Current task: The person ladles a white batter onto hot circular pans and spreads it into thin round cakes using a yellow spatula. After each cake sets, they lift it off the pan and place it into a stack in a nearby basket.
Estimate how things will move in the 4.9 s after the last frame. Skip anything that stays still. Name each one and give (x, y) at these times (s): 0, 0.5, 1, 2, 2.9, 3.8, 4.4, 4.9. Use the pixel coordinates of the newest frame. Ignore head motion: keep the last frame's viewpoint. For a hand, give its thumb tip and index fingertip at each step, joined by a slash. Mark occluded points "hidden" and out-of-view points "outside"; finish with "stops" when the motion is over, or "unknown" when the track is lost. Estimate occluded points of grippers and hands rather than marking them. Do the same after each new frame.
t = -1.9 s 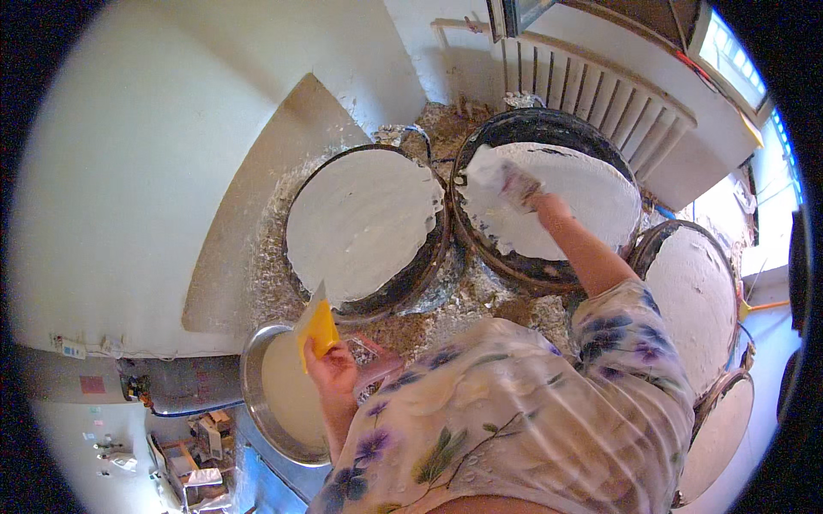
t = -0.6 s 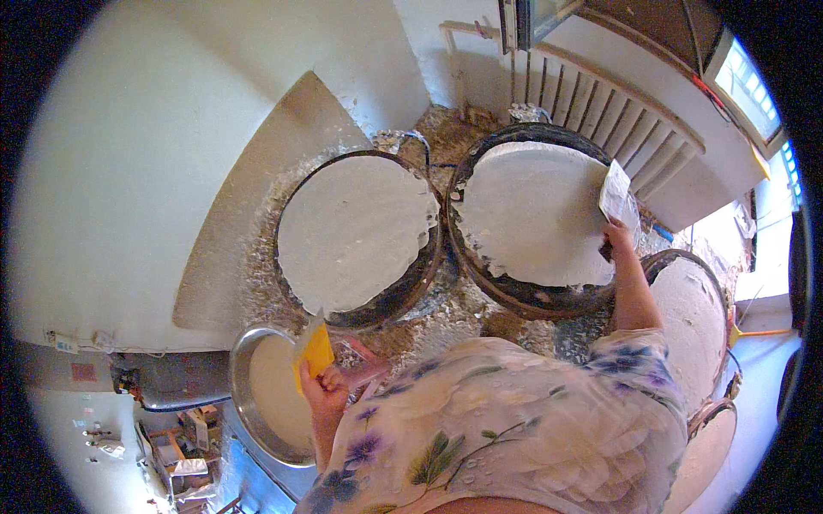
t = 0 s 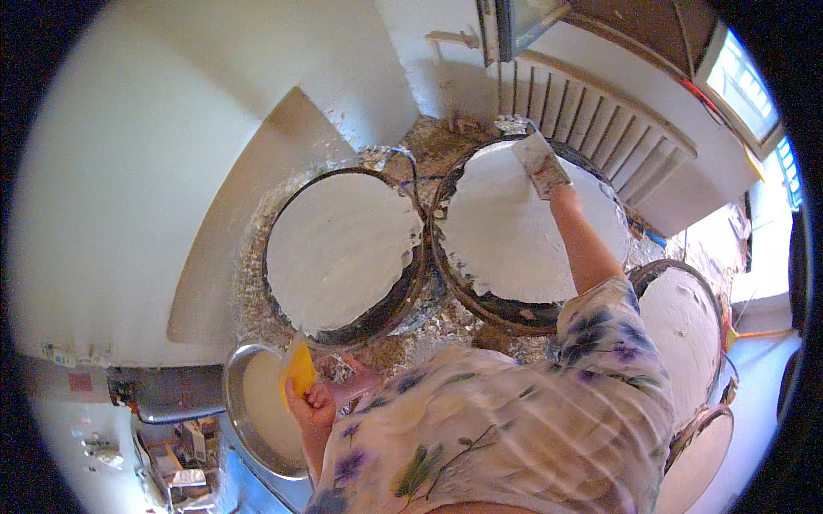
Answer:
yellow plastic spatula: (297, 369) (306, 332) (310, 349) (299, 497) (370, 450) (579, 402) (580, 315) (629, 396)
metal batter spreader with wooden handle: (541, 167) (628, 250) (622, 195) (301, 418) (322, 427) stops
left hand: (286, 376)/(301, 382) (295, 341)/(307, 353) (300, 355)/(313, 360) (297, 500)/(303, 499) (373, 459)/(382, 449) (419, 463)/(422, 462) (362, 454)/(364, 454) (371, 417)/(372, 419)
right hand: (555, 193)/(556, 196) (626, 284)/(626, 278) (620, 220)/(621, 221) (332, 417)/(328, 411) (395, 469)/(393, 452) (591, 413)/(595, 401) (595, 328)/(595, 320) (631, 410)/(637, 400)

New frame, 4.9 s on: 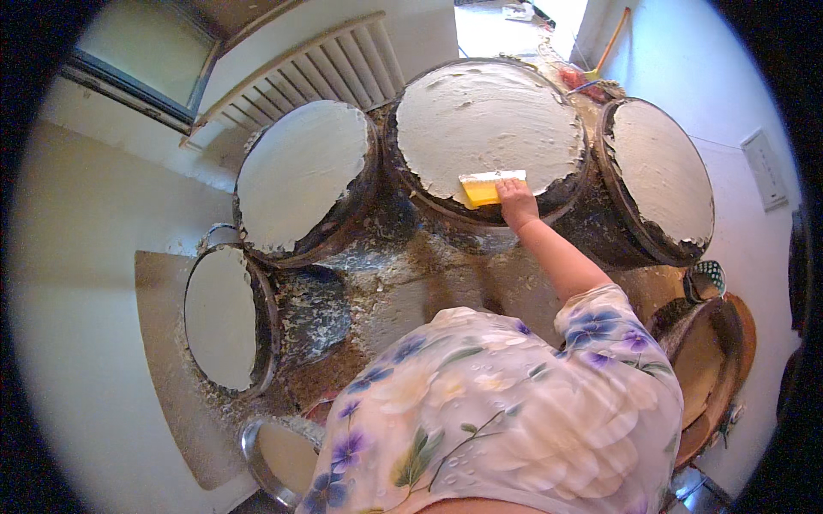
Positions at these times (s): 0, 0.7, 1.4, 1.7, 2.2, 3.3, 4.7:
yellow plastic spatula: (489, 188) (562, 196) (561, 103) (576, 85) (522, 174) (541, 170) (521, 223)
left hand: (343, 409)/(349, 411) (371, 384)/(376, 388) (417, 314)/(421, 317) (420, 285)/(424, 290) (431, 301)/(434, 307) (424, 327)/(429, 329) (448, 249)/(451, 245)
right hand: (506, 194)/(501, 181) (575, 202)/(573, 191) (575, 106)/(573, 104) (586, 99)/(586, 99) (547, 170)/(537, 163) (568, 172)/(554, 164) (544, 227)/(532, 212)

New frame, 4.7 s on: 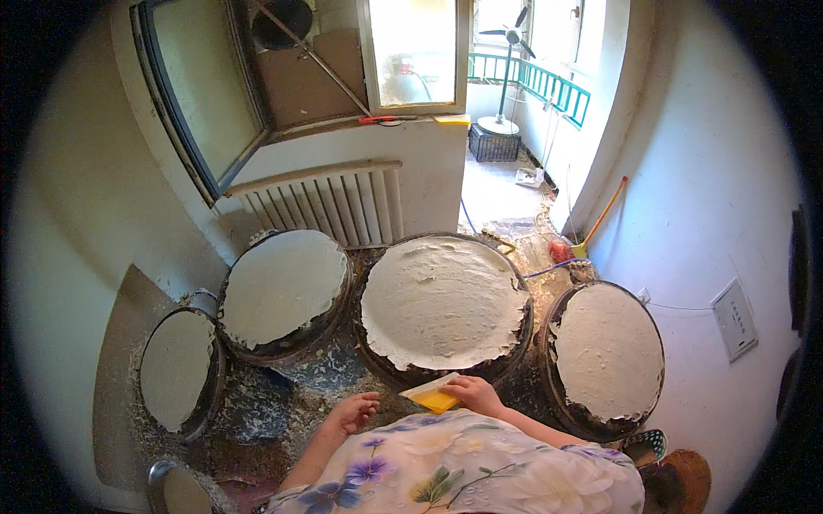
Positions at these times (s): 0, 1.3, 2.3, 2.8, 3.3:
yellow plastic spatula: (433, 394) (478, 396) (475, 390) (477, 379) (486, 421)
thin round white cake: (442, 303) (444, 299) (436, 282) (446, 246) (446, 320)
left hand: (371, 399)/(376, 396) (428, 357)/(428, 357) (417, 319)/(408, 321) (437, 282)/(436, 279) (441, 380)/(437, 380)
right hand: (455, 401)/(445, 388) (490, 407)/(488, 393) (487, 402)/(487, 390) (488, 395)/(488, 381) (492, 435)/(501, 405)

